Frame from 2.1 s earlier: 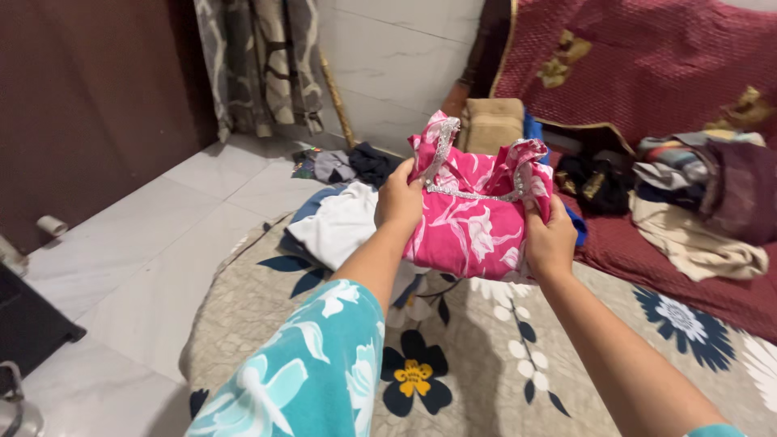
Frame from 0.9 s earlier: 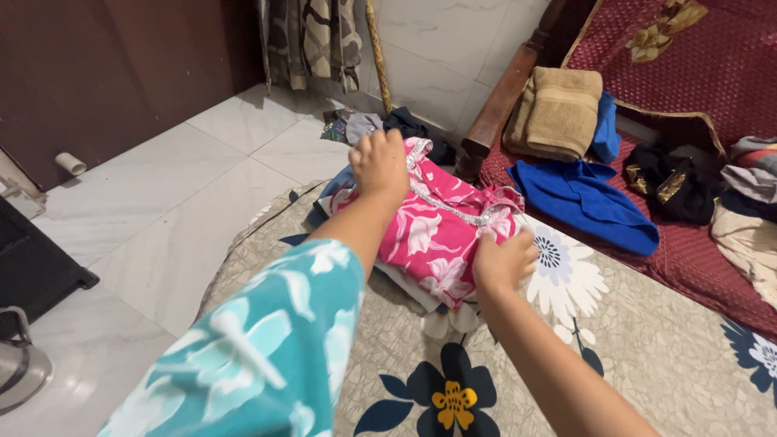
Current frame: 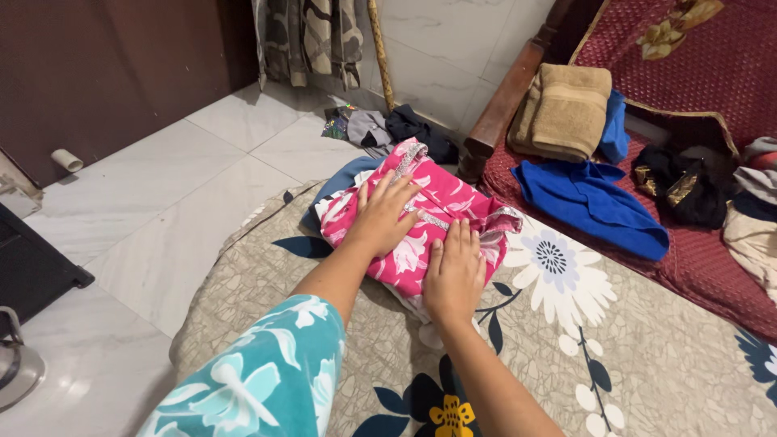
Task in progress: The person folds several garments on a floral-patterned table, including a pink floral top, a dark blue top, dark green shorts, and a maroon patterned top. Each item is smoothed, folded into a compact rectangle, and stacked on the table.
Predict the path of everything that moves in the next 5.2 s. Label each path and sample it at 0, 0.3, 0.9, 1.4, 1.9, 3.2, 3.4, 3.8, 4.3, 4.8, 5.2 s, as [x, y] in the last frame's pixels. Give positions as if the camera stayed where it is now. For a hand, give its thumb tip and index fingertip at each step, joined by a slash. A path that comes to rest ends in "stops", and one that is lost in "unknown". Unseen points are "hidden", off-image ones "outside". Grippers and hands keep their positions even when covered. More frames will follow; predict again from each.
left hand: [419, 215]/[417, 184] [423, 221]/[405, 168] [424, 223]/[409, 184] [435, 220]/[425, 183] [567, 273]/[557, 228] outside outside outside unknown
right hand: [436, 243]/[456, 222] [425, 241]/[441, 210] [427, 256]/[438, 229] [461, 275]/[478, 242] [583, 322]/[617, 285] outside outside unknown

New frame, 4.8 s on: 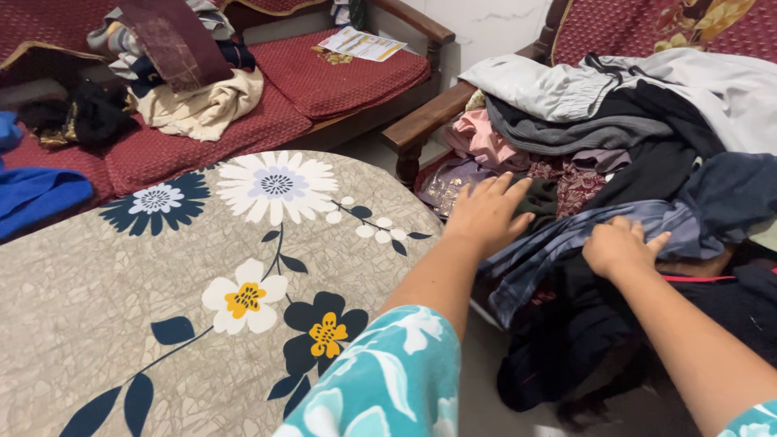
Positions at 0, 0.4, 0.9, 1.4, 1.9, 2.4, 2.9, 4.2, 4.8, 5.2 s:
dark blue long-sleeved top: [665, 221] [650, 197] [355, 350] [63, 393] outside outside outside hidden hidden hidden
left hand: [530, 219]/[526, 176] [499, 215]/[490, 156] [383, 143]/[389, 127] [188, 81]/[194, 60] outside outside unknown
right hand: [591, 243]/[598, 237] [559, 169]/[554, 163] [339, 151]/[360, 92] [360, 154]/[374, 128] outside outside outside outside unknown

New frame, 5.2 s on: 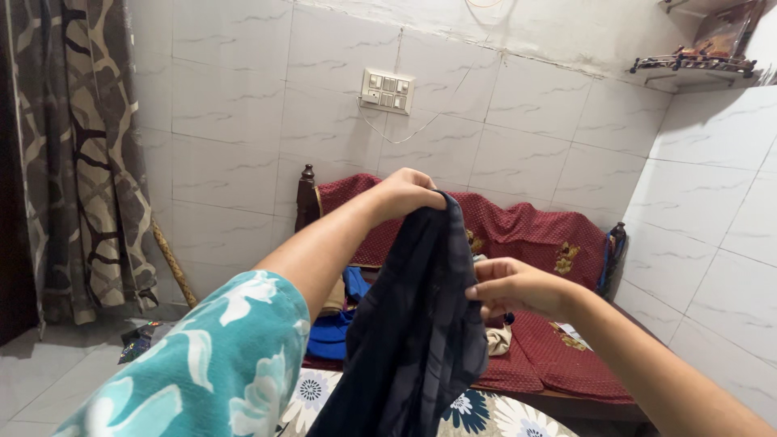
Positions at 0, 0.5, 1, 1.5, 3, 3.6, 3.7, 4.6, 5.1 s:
dark blue long-sleeved top: [413, 334] [431, 332] [455, 312] [461, 325] [418, 345] [423, 332] [428, 328] [410, 324] [398, 332]
left hand: [447, 203]/[440, 204] [390, 252]/[379, 236] [364, 232]/[357, 221] [383, 218]/[371, 211] [340, 233]/[347, 220] [338, 231]/[347, 226] [341, 222]/[353, 221] [347, 175]/[330, 193] [354, 209]/[340, 221]
right hand: [467, 291]/[455, 288] [513, 258]/[518, 255] [571, 230]/[583, 230] [577, 238]/[582, 232] [560, 270]/[562, 284] [537, 252]/[525, 247] [532, 244]/[522, 243] [533, 247]/[517, 250] [525, 266]/[508, 261]

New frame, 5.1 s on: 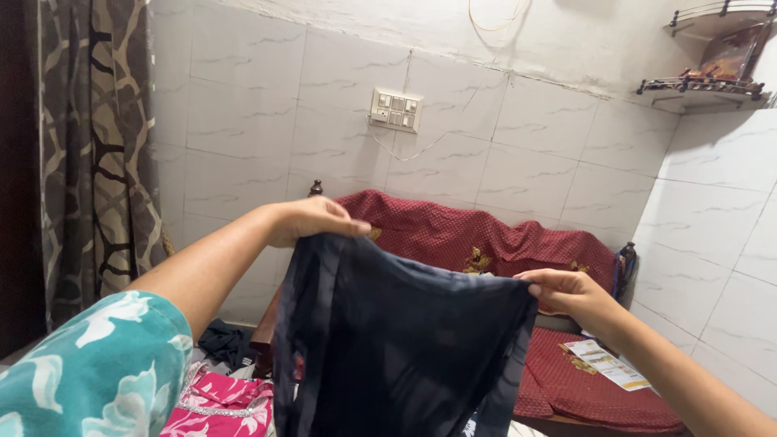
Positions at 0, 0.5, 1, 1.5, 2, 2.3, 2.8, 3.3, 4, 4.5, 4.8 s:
dark blue long-sleeved top: [407, 354] [430, 349] [441, 350] [365, 370] outside outside outside outside outside stops
left hand: [366, 231]/[353, 242] [356, 269]/[369, 253] [345, 246]/[352, 243] [311, 234]/[303, 232] [380, 367]/[380, 365] [413, 388]/[414, 381] [439, 413]/[441, 410] [423, 420]/[424, 392] outside outside [302, 434]/[306, 427]
right hand: [535, 291]/[517, 285] [548, 268]/[533, 277] [522, 269]/[518, 280] [460, 310]/[441, 319] outside outside outside outside outside/[415, 409] [431, 426]/[421, 411] [444, 427]/[439, 417]

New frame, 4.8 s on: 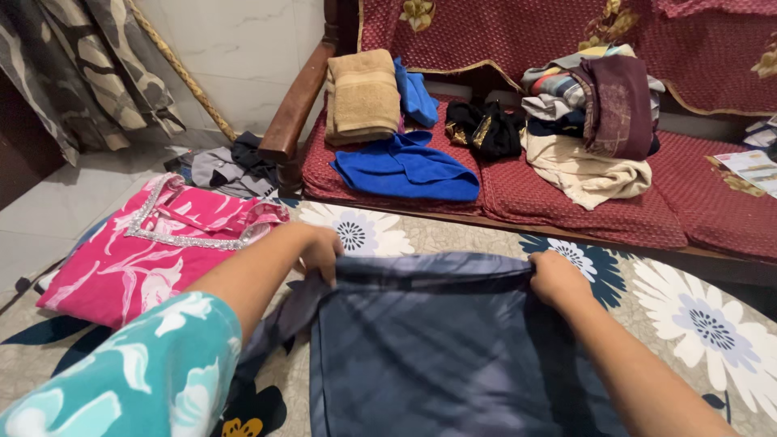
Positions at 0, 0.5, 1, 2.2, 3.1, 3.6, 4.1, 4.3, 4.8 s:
dark blue long-sleeved top: [443, 352] [459, 359] [449, 328] [450, 333] stops
left hand: [331, 286]/[339, 275] [413, 285]/[417, 266] [396, 422]/[388, 407] [405, 259]/[410, 253] [432, 259]/[422, 255] [415, 270]/[405, 264] [442, 267]/[451, 247] [466, 289]/[458, 258] [417, 281]/[398, 248]
right hand: [538, 277]/[530, 263] [554, 291]/[559, 265] [495, 367]/[512, 317] [474, 329]/[463, 332] [575, 288]/[561, 285] [549, 273]/[548, 272] [525, 274]/[517, 253] [465, 288]/[474, 264] [522, 306]/[535, 279]

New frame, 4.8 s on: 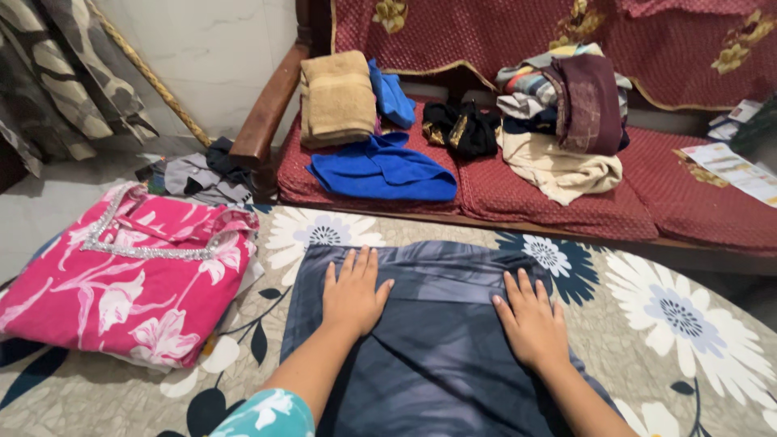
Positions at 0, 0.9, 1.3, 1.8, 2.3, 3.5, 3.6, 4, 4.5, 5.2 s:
dark blue long-sleeved top: [427, 342] [427, 342] [427, 358] [426, 373] [432, 377] [430, 355] [430, 357] [427, 359] [427, 370] [425, 362]
left hand: [390, 283]/[371, 251] outside outside outside [472, 422]/[458, 386] [368, 261]/[344, 209] [385, 323]/[385, 286] outside outside [356, 350]/[348, 321]
right hand: [496, 302]/[508, 274] [502, 322]/[509, 296] [510, 370]/[494, 351] outside [556, 405]/[539, 401] [579, 372]/[577, 352] [572, 377]/[567, 354] [558, 424]/[544, 386] [547, 425]/[530, 384] [425, 320]/[423, 323]

